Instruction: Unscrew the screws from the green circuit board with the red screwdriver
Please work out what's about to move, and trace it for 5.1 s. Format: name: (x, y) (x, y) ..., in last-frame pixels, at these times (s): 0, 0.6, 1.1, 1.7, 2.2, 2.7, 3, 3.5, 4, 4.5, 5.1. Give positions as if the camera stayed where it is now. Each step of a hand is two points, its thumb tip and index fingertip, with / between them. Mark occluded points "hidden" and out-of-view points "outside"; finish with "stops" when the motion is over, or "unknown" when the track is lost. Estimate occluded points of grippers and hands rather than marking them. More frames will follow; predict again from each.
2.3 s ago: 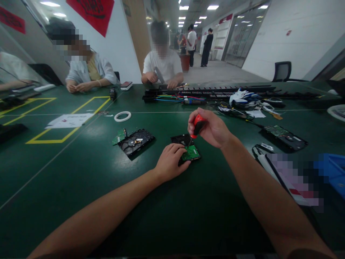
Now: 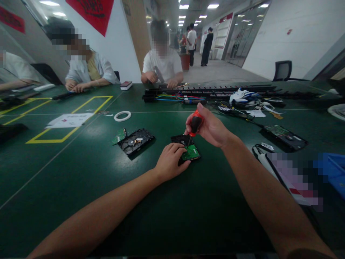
right hand: (202, 99)/(189, 123) (202, 99)/(189, 122) (199, 101)/(187, 121) (194, 108)/(189, 121) (197, 109)/(194, 117) (205, 98)/(192, 112) (200, 106)/(196, 113) (203, 99)/(192, 115) (199, 107)/(195, 115) (197, 108)/(193, 112) (200, 106)/(190, 113)

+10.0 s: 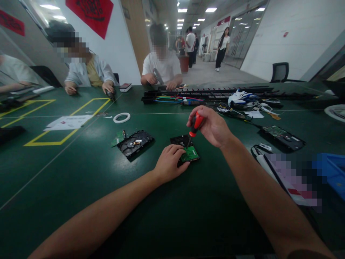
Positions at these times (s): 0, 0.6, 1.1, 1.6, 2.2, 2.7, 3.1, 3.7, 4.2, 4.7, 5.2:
right hand: (199, 110)/(194, 114) (194, 114)/(192, 113) (187, 117)/(187, 107) (192, 115)/(191, 113) (189, 115)/(190, 114) (191, 116)/(193, 119) (193, 120)/(197, 121) (189, 122)/(197, 122) (192, 122)/(196, 119) (193, 121)/(196, 120) (191, 122)/(191, 117)

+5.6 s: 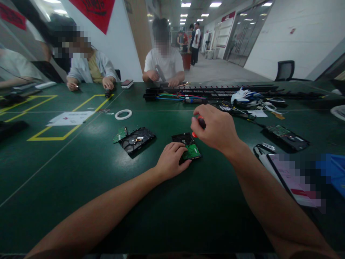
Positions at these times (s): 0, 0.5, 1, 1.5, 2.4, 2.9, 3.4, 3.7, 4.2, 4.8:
red and black screwdriver: (197, 128) (196, 125) (198, 125) (196, 125) (196, 122) stops
right hand: (195, 118)/(194, 117) (193, 120)/(192, 111) (196, 119)/(195, 112) (195, 120)/(191, 109) (194, 119)/(193, 104) (193, 118)/(191, 104) (189, 119)/(191, 106) (193, 119)/(191, 102) stops

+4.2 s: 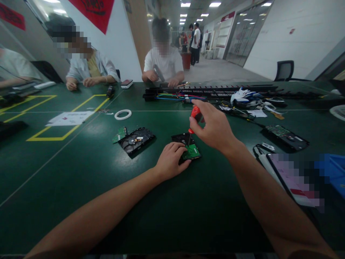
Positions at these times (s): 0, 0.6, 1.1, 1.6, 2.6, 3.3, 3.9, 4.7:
right hand: (193, 119)/(190, 102) (192, 117)/(191, 103) (191, 118)/(190, 105) (191, 119)/(189, 104) (191, 120)/(190, 101) (191, 118)/(192, 109) (193, 117)/(191, 101) (192, 118)/(193, 111)

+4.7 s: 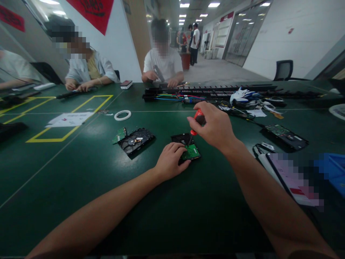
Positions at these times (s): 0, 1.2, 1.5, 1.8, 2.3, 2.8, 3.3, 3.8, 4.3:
right hand: (191, 118)/(193, 111) (189, 119)/(190, 107) (192, 118)/(192, 102) (192, 120)/(189, 104) (195, 117)/(190, 107) (193, 118)/(191, 103) (192, 117)/(189, 104) stops

